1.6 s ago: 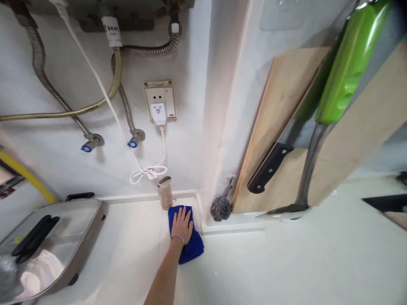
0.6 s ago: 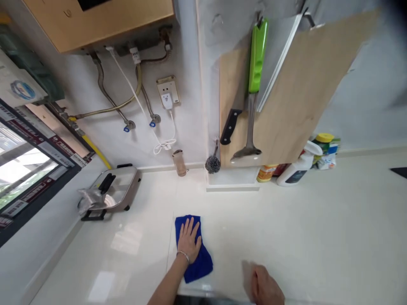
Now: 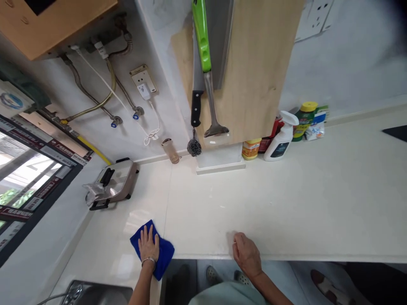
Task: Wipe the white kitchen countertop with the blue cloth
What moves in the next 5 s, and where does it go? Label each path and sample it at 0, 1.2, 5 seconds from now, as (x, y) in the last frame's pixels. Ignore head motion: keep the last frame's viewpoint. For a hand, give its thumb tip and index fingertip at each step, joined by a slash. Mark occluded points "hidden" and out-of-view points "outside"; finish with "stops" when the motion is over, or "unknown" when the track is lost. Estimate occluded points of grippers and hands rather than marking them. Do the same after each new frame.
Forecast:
blue cloth: (152, 249) (231, 232) (209, 212)
left hand: (154, 235)/(150, 226) (242, 227)/(241, 210) (217, 210)/(217, 196)
right hand: (237, 244)/(234, 242) (262, 239)/(256, 233) unknown

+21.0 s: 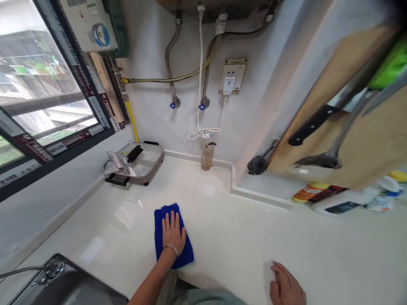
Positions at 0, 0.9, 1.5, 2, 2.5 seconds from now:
blue cloth: (172, 236) (250, 247) (229, 211) (182, 201) (134, 219)
left hand: (182, 228)/(177, 214) (270, 254)/(266, 232) (242, 212)/(242, 201) (190, 198)/(188, 189) (143, 211)/(138, 203)

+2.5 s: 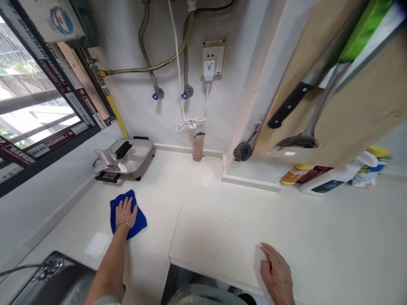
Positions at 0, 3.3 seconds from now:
blue cloth: (127, 214) (136, 257)
left hand: (135, 206)/(131, 198) (145, 246)/(140, 230)

